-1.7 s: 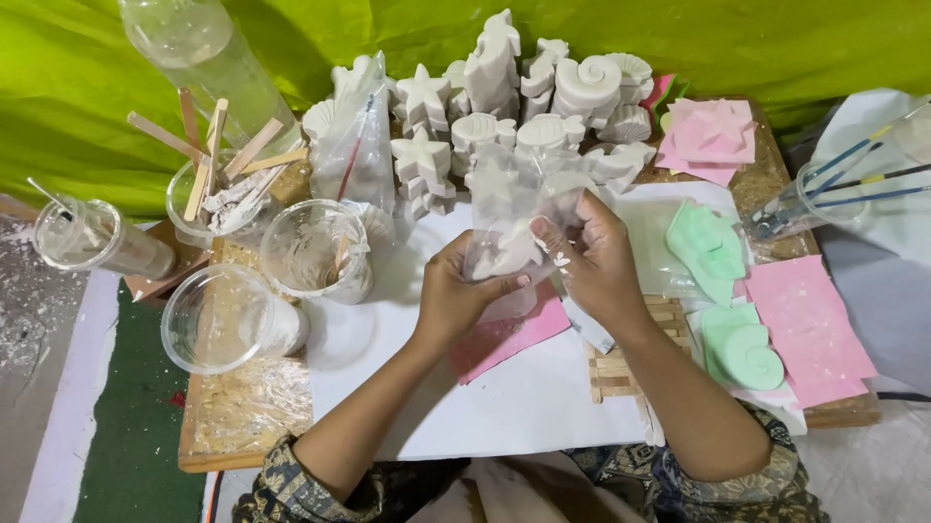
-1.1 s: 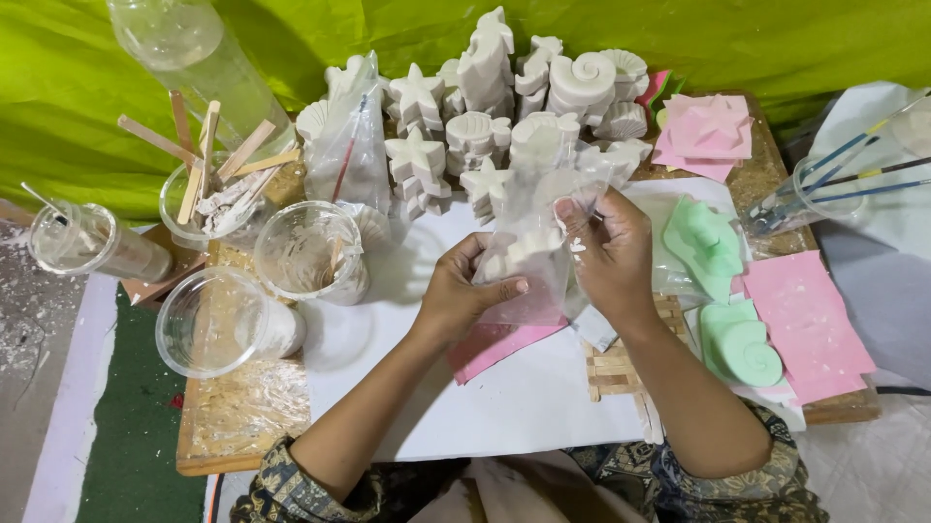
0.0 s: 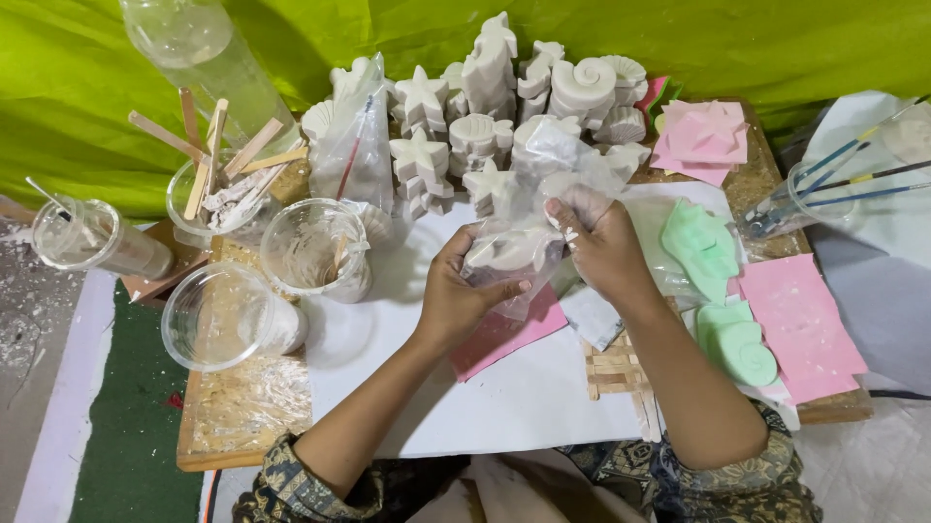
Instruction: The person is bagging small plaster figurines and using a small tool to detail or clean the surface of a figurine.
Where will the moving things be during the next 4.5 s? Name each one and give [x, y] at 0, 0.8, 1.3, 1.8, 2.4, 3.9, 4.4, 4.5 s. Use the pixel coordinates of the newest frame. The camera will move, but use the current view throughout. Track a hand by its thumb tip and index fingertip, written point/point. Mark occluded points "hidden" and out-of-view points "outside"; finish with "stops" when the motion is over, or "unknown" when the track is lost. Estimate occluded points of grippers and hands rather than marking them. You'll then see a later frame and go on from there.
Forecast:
clear plastic bag: [541, 225] [550, 215] [546, 222] [545, 216] [539, 213] [536, 218] [559, 195] [554, 184]
white plaster dolphin figurine: [509, 250] [518, 241] [526, 236] [515, 235] [504, 230] [499, 235] [500, 234] [492, 230]
left hand: [531, 283]/[505, 224] [495, 252]/[494, 232] [508, 251]/[504, 248] [481, 244]/[492, 248] [478, 247]/[486, 239] [470, 240]/[485, 234] [497, 252]/[499, 244] [491, 246]/[490, 235]
right hand: [551, 203]/[553, 232] [558, 194]/[559, 226] [567, 193]/[573, 225] [556, 198]/[557, 228] [546, 216]/[553, 222] [536, 243]/[548, 233] [590, 179]/[575, 198] [554, 205]/[553, 207]

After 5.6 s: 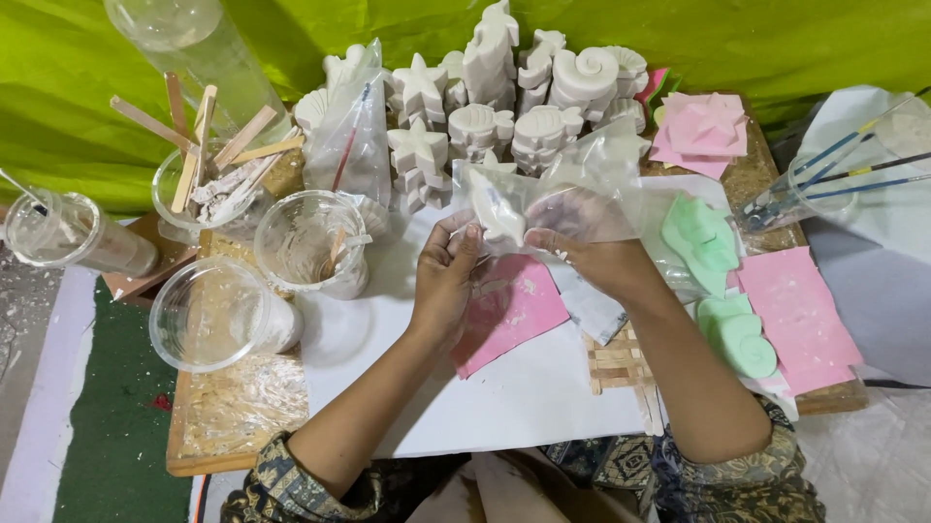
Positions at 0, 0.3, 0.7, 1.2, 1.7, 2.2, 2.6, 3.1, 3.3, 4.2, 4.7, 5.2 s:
clear plastic bag: [550, 196] [549, 196] [550, 198] [555, 200] [550, 186] [548, 211] [549, 186] [551, 206] [558, 219] [567, 225] [587, 242] [666, 251]
white plaster dolphin figurine: [495, 209] [491, 217] [488, 217] [488, 213] [477, 209] [484, 226] [528, 251] [530, 270] [536, 276] [535, 275] [555, 300] [623, 316]
left hand: [473, 227]/[477, 221] [473, 230]/[481, 234] [463, 228]/[476, 237] [460, 229]/[482, 227] [492, 232]/[489, 212] [503, 250]/[494, 236] [539, 275]/[518, 249] [537, 291]/[518, 262] [546, 304]/[527, 276] [540, 298]/[531, 270] [562, 325]/[557, 296] [629, 334]/[626, 301]
right hand: [520, 231]/[528, 218] [536, 217]/[542, 220] [519, 233]/[527, 230] [514, 225]/[526, 229] [527, 216]/[535, 216] [526, 202]/[535, 206] [550, 197]/[546, 217] [592, 182]/[573, 203] [620, 180]/[607, 193] [587, 204]/[618, 184] [582, 233]/[623, 197] [813, 232]/[841, 253]

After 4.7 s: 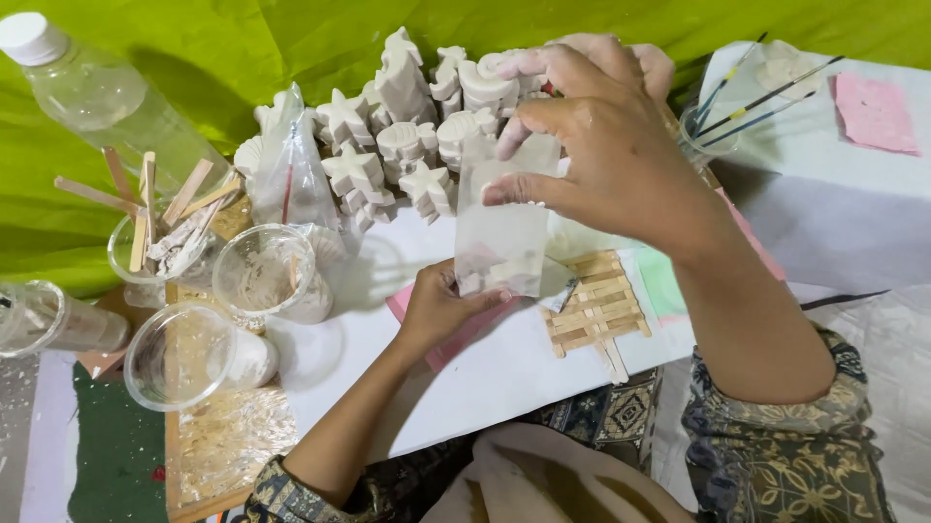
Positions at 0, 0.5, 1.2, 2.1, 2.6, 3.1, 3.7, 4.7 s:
clear plastic bag: [503, 215] [585, 213] [659, 205] [651, 203] [669, 208] [668, 212] [653, 201] [660, 204]
white plaster dolphin figurine: [499, 276] [562, 278] [638, 267] [631, 268] [647, 269] [644, 269] [633, 263] [637, 265]
small brown paint tube: hidden hidden hidden hidden [791, 90] [840, 132] [837, 106] [843, 168]
left hand: [508, 297]/[501, 273] [569, 291]/[564, 265] [646, 286]/[637, 261] [638, 287]/[632, 261] [653, 289]/[647, 259] [654, 287]/[646, 263] [642, 278]/[633, 257] [661, 282]/[640, 262]
right hand: [481, 202]/[511, 167] [670, 164]/[700, 177] [751, 137]/[719, 135] [733, 131]/[729, 140] [822, 77]/[816, 81] [858, 108]/[862, 98] [860, 126]/[842, 98] [845, 190]/[852, 196]

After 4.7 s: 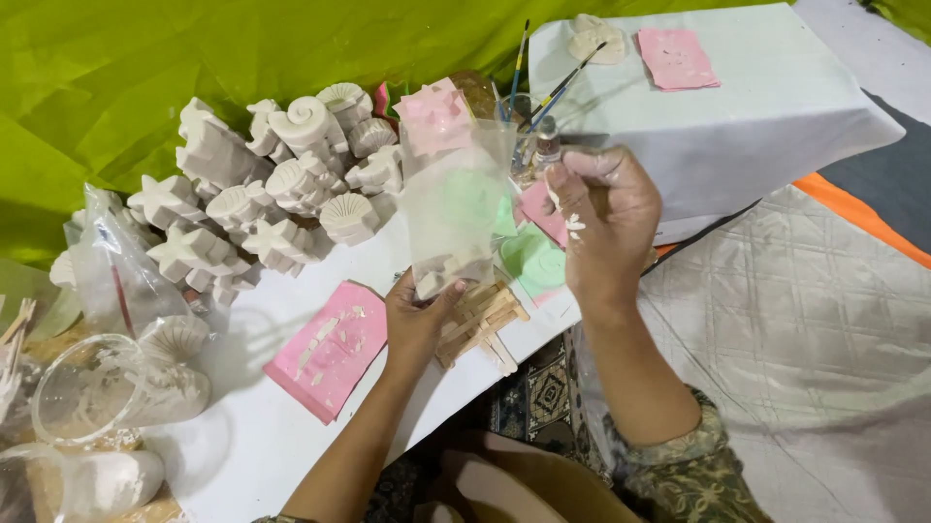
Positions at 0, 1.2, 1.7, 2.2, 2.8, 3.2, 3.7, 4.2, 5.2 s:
clear plastic bag: [452, 208] [473, 218] [462, 230] [445, 232] [442, 234] [435, 219] [451, 218] [484, 223] [468, 216]
white plaster dolphin figurine: [451, 270] [466, 278] [466, 282] [464, 276] [465, 273] [455, 273] [454, 276] [488, 287] [475, 271]
small brown paint tube: [547, 144] [466, 182] [444, 204] [444, 232] [441, 265] [427, 277] [434, 281] [456, 289] [441, 278]
left hand: [474, 280]/[456, 265] [475, 295]/[471, 268] [478, 299]/[469, 288] [470, 295]/[463, 265] [472, 294]/[464, 263] [466, 289]/[446, 258] [477, 290]/[461, 263] [496, 308]/[480, 292] [478, 290]/[459, 253]
right hand: [555, 163]/[566, 166] [473, 176]/[458, 171] [476, 144]/[447, 194] [401, 197]/[481, 151] [413, 200]/[456, 193] [452, 218]/[455, 142] [462, 246]/[469, 251] [516, 180]/[519, 184] outside/[671, 40]

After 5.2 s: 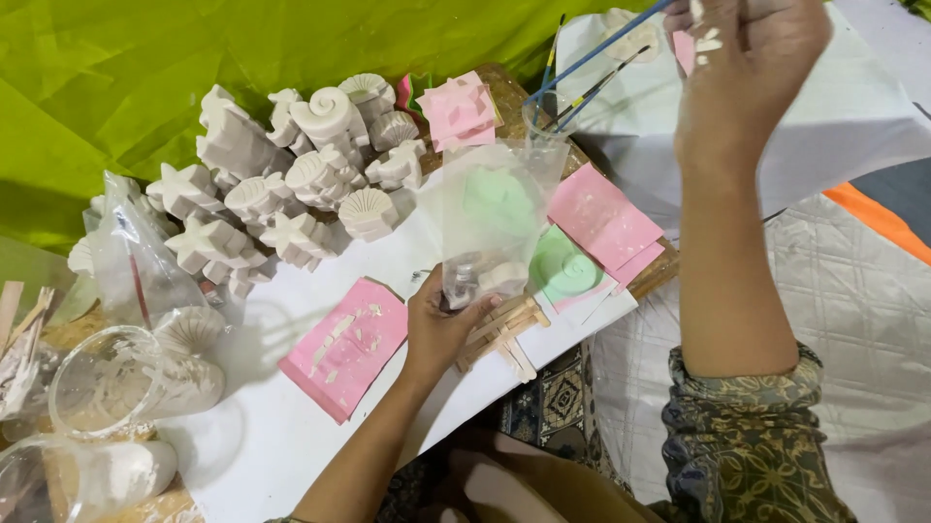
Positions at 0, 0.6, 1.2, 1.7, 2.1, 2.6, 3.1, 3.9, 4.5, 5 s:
clear plastic bag: [492, 221] [495, 222] [481, 224] [484, 226] [480, 226] [464, 215] [399, 214] [268, 284] [262, 287] [269, 275]
white plaster dolphin figurine: [496, 278] [498, 277] [491, 274] [491, 274] [488, 272] [452, 273] [399, 275] hidden hidden hidden
small brown paint tube: [461, 283] [464, 282] [456, 281] [455, 280] [453, 280] [437, 273] [376, 287] hidden hidden hidden
blue paintbrush: [599, 52] [558, 118] [479, 205] [478, 229] [481, 227] [463, 213] [401, 226] [284, 286] [279, 298] [288, 284]
left hand: [499, 298]/[481, 258] [500, 298]/[480, 255] [495, 295]/[476, 255] [493, 295]/[476, 259] [492, 294]/[474, 260] [476, 283]/[452, 252] [418, 283]/[383, 264] [248, 312]/[258, 313] [233, 310]/[253, 307] [230, 307]/[248, 308]
right hand: outside/[726, 46] [641, 5]/[651, 14] [494, 140]/[511, 133] [504, 182]/[507, 179] [498, 192]/[522, 186] [469, 160]/[500, 168] [394, 201]/[400, 181] [271, 291]/[276, 276] [257, 294]/[258, 269] [287, 250]/[295, 245]

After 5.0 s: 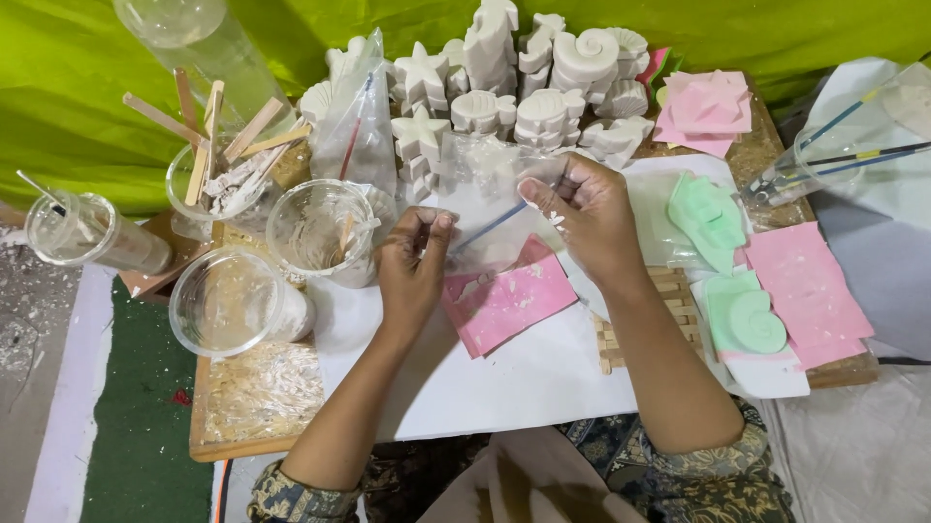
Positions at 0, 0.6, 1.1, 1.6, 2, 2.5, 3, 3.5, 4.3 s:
clear plastic bag: [492, 200] [497, 203] [497, 207] [494, 217] [496, 217] [497, 218] [496, 217] [496, 219] [501, 229]
left hand: [445, 215]/[453, 222] [444, 216]/[455, 211] [442, 216]/[458, 212] [437, 212]/[450, 208] [454, 217]/[452, 204] [463, 214]/[462, 215] [460, 213]/[465, 224] [461, 218]/[460, 222] [353, 283]/[342, 250]
right hand: [524, 184]/[529, 182] [553, 156]/[554, 148] [559, 156]/[540, 142] [539, 163]/[539, 167] [547, 160]/[543, 169] [546, 161]/[540, 171] [575, 172]/[550, 198] [513, 191]/[538, 217] [519, 190]/[550, 223]

